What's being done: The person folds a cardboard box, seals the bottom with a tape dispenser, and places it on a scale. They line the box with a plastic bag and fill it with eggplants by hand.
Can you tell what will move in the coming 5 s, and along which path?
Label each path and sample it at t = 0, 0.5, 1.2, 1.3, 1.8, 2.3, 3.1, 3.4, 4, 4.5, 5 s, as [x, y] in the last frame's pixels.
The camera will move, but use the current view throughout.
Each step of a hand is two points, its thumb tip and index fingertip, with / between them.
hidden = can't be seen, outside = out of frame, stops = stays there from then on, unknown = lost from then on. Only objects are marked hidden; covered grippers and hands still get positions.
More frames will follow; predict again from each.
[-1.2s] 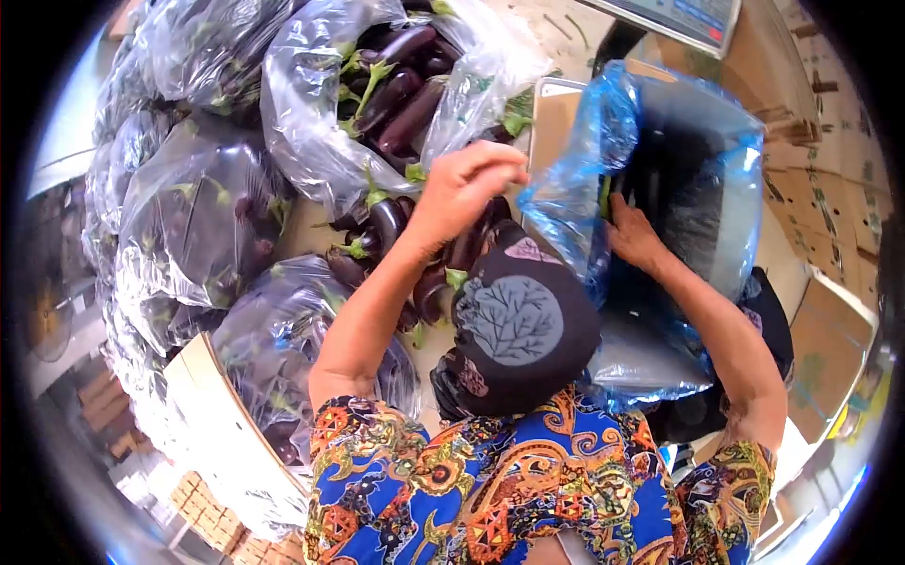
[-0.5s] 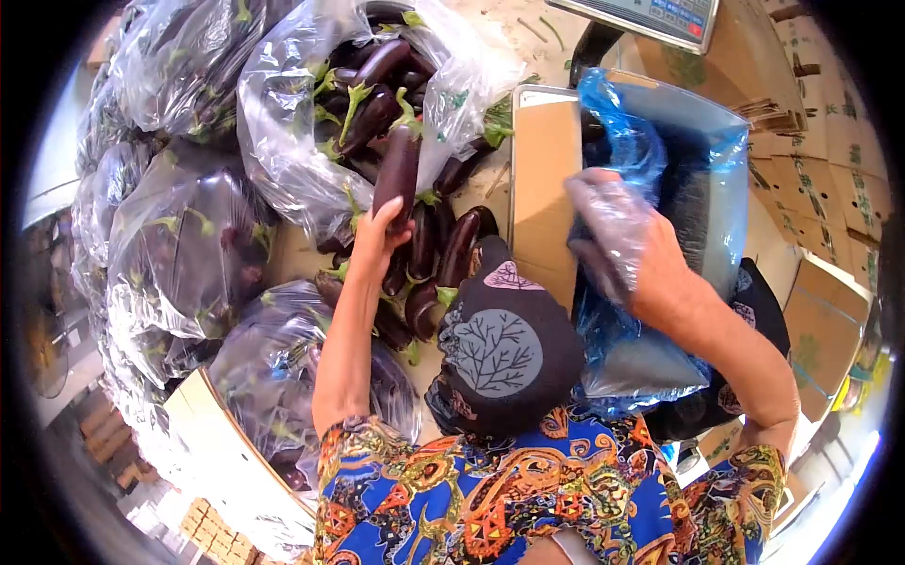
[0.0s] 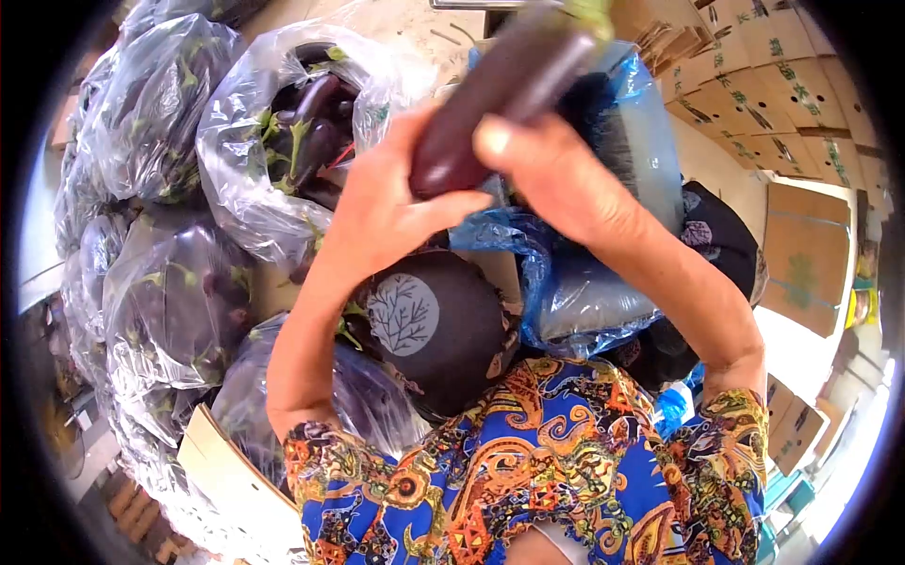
long purple eggplant: [502, 93] [704, 153] [596, 187] [563, 183] [556, 187] stops
blue plastic liner bag: [594, 219] [581, 202] [561, 202] [558, 200] [545, 208] [513, 204] [550, 200] [546, 213] [546, 219] [556, 215] [552, 167]
left hand: [479, 204]/[446, 116] [513, 151]/[514, 104] [416, 194]/[420, 185] [409, 189]/[413, 179] [392, 158]/[396, 150] [342, 152]/[352, 142] [427, 175]/[436, 168] [420, 188]/[429, 178] [405, 217]/[414, 212] [421, 202]/[432, 200] [411, 177]/[430, 168]
right hand: [476, 155]/[447, 130] [705, 161]/[681, 149] [586, 180]/[602, 181] [559, 188]/[585, 182] [519, 258]/[520, 248] [491, 327]/[496, 310] [501, 333]/[504, 316] [501, 337]/[506, 317] [501, 337]/[508, 322] [506, 334]/[491, 310] [572, 338]/[553, 315]

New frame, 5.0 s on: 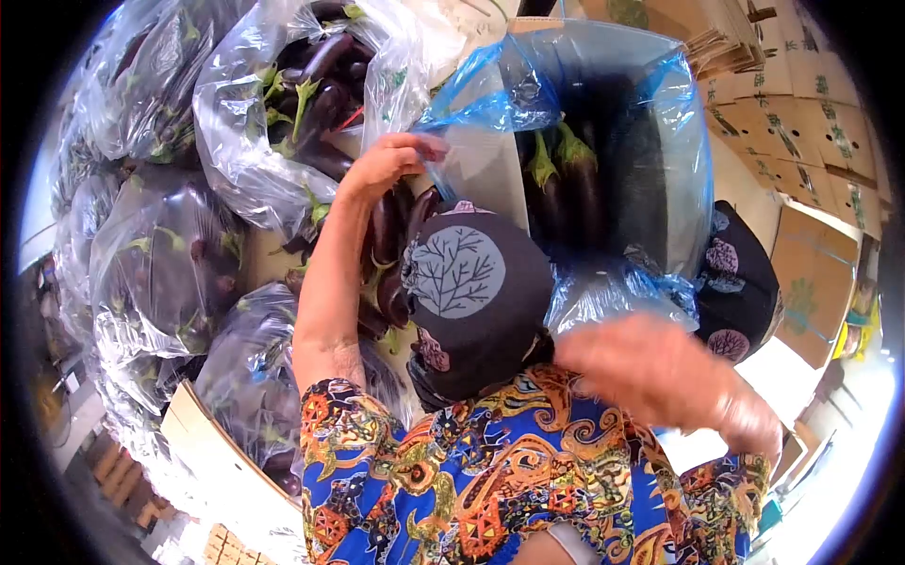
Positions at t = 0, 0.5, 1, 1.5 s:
blue plastic liner bag: [580, 169] [584, 172] [574, 154] [599, 172]
left hand: [423, 158]/[444, 151] [435, 124]/[441, 134] [354, 119]/[356, 123] [328, 82]/[317, 86]
right hand: [586, 381]/[570, 354] [555, 83]/[553, 77] [495, 64]/[490, 49] [597, 101]/[601, 109]

